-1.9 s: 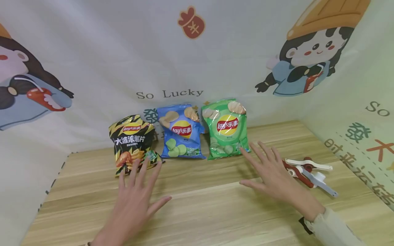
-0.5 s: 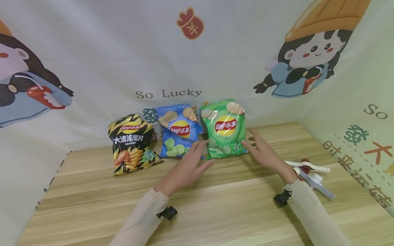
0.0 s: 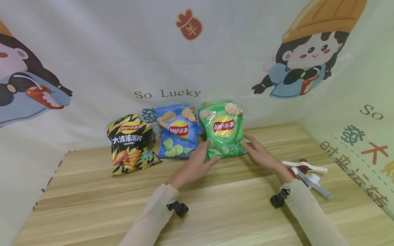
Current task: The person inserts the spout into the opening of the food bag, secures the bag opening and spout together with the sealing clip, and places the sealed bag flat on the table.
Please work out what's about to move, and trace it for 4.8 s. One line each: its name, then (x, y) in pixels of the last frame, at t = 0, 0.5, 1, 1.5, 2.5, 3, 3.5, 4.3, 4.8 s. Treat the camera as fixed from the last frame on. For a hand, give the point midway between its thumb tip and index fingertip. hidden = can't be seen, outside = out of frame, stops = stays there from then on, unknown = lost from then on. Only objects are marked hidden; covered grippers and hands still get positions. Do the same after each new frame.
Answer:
green Lay's chip bag: (223, 130) (227, 133) (226, 141) (225, 146) (215, 151) (205, 164) (200, 175) (195, 186) (194, 188)
left hand: (209, 145) (207, 145) (206, 154) (207, 155) (200, 153) (190, 164) (185, 176) (182, 186) (179, 187)
right hand: (235, 137) (235, 148) (233, 155) (232, 154) (221, 157) (213, 170) (209, 179) (210, 192) (217, 193)

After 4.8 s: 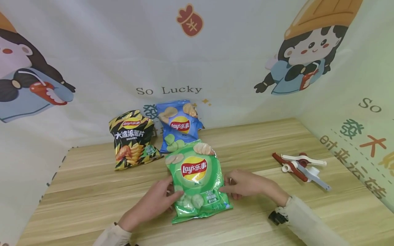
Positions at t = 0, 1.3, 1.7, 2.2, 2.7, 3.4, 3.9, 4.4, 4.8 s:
dark red sealing clip: (292, 169) (290, 167) (286, 166) (278, 167) (254, 167) (229, 177) (225, 184) (223, 184) (222, 186)
white plastic spout: (286, 168) (285, 168) (281, 165) (273, 167) (250, 169) (233, 179) (230, 181) (224, 176) (225, 177)
left hand: (181, 181) (184, 190) (188, 192) (195, 181) (198, 169) (203, 170) (203, 175) (205, 178) (203, 180)
right hand: (218, 186) (278, 163) (273, 163) (266, 165) (242, 165) (224, 178) (219, 181) (213, 182) (214, 184)

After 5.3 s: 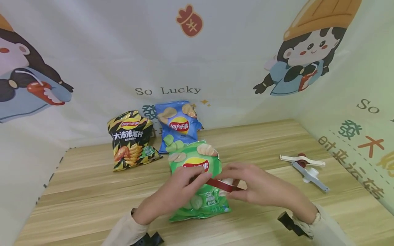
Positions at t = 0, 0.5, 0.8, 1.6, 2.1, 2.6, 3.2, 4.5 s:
dark red sealing clip: (224, 186) (225, 180) (223, 180) (216, 184) (214, 187) (213, 209) (209, 226) (208, 230)
white plastic spout: (227, 182) (227, 176) (226, 176) (223, 180) (220, 176) (223, 166) (224, 165) (229, 156)
left hand: (204, 176) (200, 174) (199, 173) (198, 179) (196, 173) (195, 194) (186, 214) (183, 178)
right hand: (214, 185) (216, 178) (212, 177) (214, 177) (215, 177) (220, 166) (221, 163) (222, 153)

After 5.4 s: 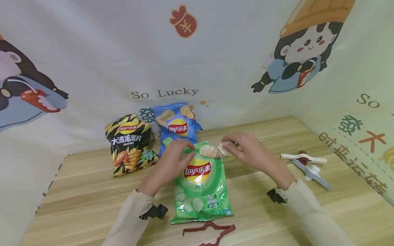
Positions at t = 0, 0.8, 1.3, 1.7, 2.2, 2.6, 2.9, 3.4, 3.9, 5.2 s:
green Lay's chip bag: (200, 182) (199, 182) (197, 182) (195, 178) (194, 177) (193, 178) (193, 180) (187, 184) (188, 186) (186, 188)
white plastic spout: (225, 148) (225, 146) (227, 145) (227, 143) (227, 147) (219, 146) (214, 152) (212, 158) (210, 158) (206, 156)
left hand: (191, 150) (187, 143) (184, 143) (182, 142) (181, 145) (182, 145) (200, 147) (200, 155) (202, 157) (202, 153)
right hand: (216, 144) (219, 136) (220, 135) (221, 135) (220, 136) (215, 140) (208, 148) (206, 152) stops

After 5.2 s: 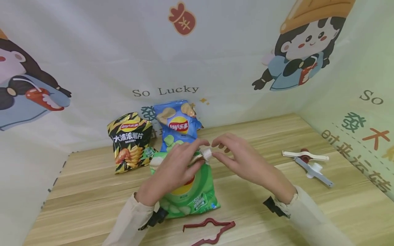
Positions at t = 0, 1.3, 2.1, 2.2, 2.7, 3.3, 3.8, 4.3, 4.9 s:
green Lay's chip bag: (185, 184) (175, 186) (174, 186) (175, 185) (177, 188) (179, 189) (178, 189) (177, 190) (184, 191)
dark red sealing clip: (211, 230) (215, 228) (235, 206) (238, 197) (221, 174) (196, 164) (194, 160) (194, 160) (198, 159)
white plastic spout: (206, 154) (194, 153) (193, 153) (194, 154) (199, 157) (201, 156) (203, 160) (203, 163) (207, 159)
left hand: (202, 151) (192, 151) (191, 152) (192, 151) (195, 152) (193, 151) (195, 153) (195, 154) (194, 148)
right hand: (206, 151) (216, 228) (231, 213) (234, 203) (218, 181) (197, 173) (196, 159) (193, 162) (198, 158)

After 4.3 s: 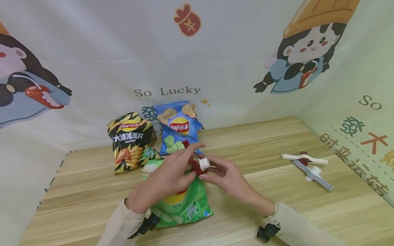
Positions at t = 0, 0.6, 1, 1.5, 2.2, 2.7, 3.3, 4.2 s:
green Lay's chip bag: (179, 191) (185, 192) (186, 189) (186, 191) (189, 191) (189, 193) (189, 196) (188, 200)
dark red sealing clip: (195, 161) (199, 160) (200, 155) (198, 158) (201, 158) (204, 162) (205, 163) (203, 166)
white plastic spout: (204, 164) (209, 160) (211, 158) (208, 161) (210, 158) (210, 160) (212, 164) (212, 168)
left hand: (196, 154) (196, 149) (193, 145) (190, 156) (195, 152) (198, 153) (199, 156) (198, 159)
right hand: (194, 163) (199, 159) (201, 158) (199, 159) (202, 155) (204, 155) (199, 162) (197, 165)

